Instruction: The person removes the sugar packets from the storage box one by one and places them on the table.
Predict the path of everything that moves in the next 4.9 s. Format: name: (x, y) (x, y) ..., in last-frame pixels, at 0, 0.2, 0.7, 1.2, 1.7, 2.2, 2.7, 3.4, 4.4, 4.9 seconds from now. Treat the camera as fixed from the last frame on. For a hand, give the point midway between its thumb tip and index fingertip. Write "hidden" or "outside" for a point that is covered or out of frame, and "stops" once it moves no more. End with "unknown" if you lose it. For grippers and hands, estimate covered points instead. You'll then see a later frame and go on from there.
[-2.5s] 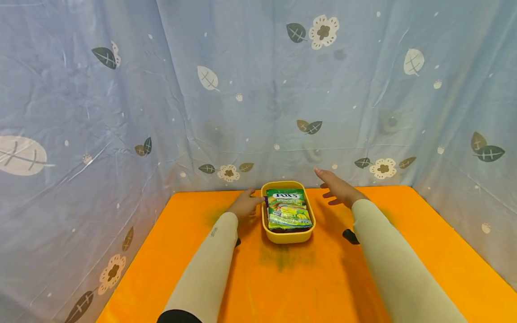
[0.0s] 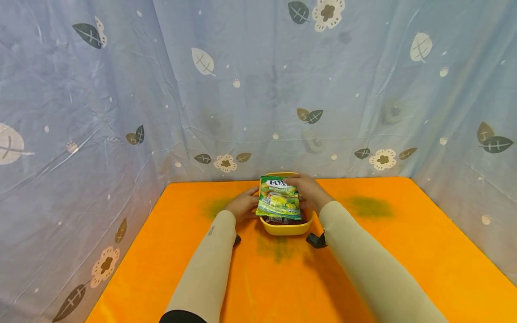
green Fox's candy packet: (279, 197) (278, 199) (279, 197) (281, 195) (295, 183) (320, 178) (330, 181) (335, 198) stops
right hand: (290, 179) (289, 185) (288, 190) (290, 188) (305, 176) (330, 171) (341, 174) (345, 190) (358, 190) (358, 186)

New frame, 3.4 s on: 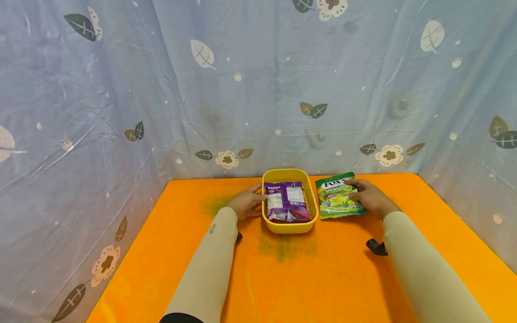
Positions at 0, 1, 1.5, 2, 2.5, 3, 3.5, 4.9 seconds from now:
right hand: (349, 187) (363, 187) (363, 184) (345, 179) (324, 175) (304, 175) (293, 179) (295, 183)

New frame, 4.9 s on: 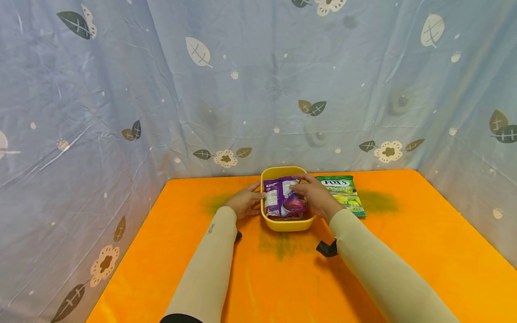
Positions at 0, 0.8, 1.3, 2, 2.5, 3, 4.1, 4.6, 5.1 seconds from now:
purple candy packet: (284, 196) (285, 196) (285, 194) (286, 192) (291, 186) (307, 180) (342, 177) (350, 179) (362, 182)
right hand: (294, 181) (289, 186) (290, 187) (292, 185) (299, 179) (315, 172) (352, 169) (361, 171) (373, 173)

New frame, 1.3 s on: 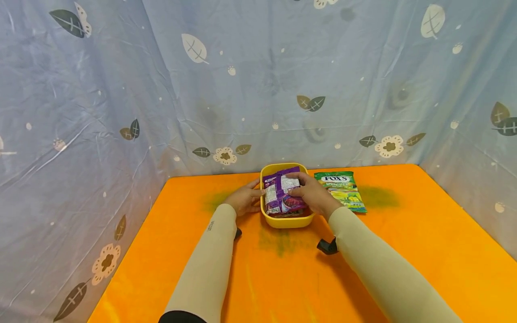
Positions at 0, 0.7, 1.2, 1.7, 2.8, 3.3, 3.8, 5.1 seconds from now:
purple candy packet: (284, 191) (285, 189) (290, 183) (306, 177) (341, 173) (350, 175) (362, 178) (380, 192)
right hand: (289, 184) (291, 182) (298, 176) (314, 169) (352, 165) (360, 167) (372, 169) (393, 185)

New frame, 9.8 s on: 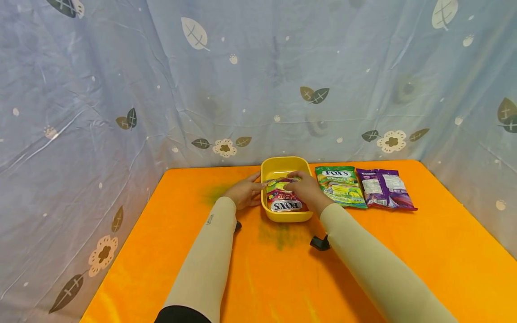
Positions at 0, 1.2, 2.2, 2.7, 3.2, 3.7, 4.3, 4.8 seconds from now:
red and orange Fox's Fruits candy packet: (285, 195) (283, 193) (284, 190) (284, 189) (286, 186) (288, 181) (298, 177) (319, 178)
right hand: (287, 181) (285, 182) (288, 176) (290, 174) (293, 171) (298, 166) (310, 162) (331, 162)

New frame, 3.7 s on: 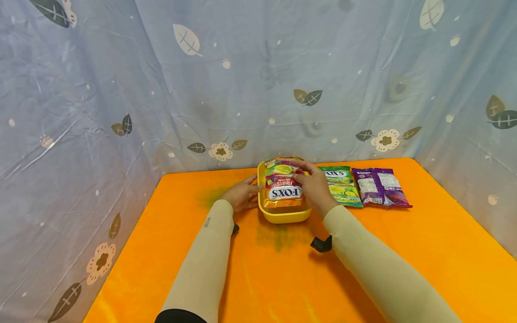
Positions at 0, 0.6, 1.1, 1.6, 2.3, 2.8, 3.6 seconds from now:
red and orange Fox's Fruits candy packet: (284, 182) (294, 178) (314, 178) (334, 184) (346, 211) (347, 226) (348, 227)
right hand: (294, 167) (306, 163) (326, 162) (347, 168) (359, 192) (357, 206) (366, 192)

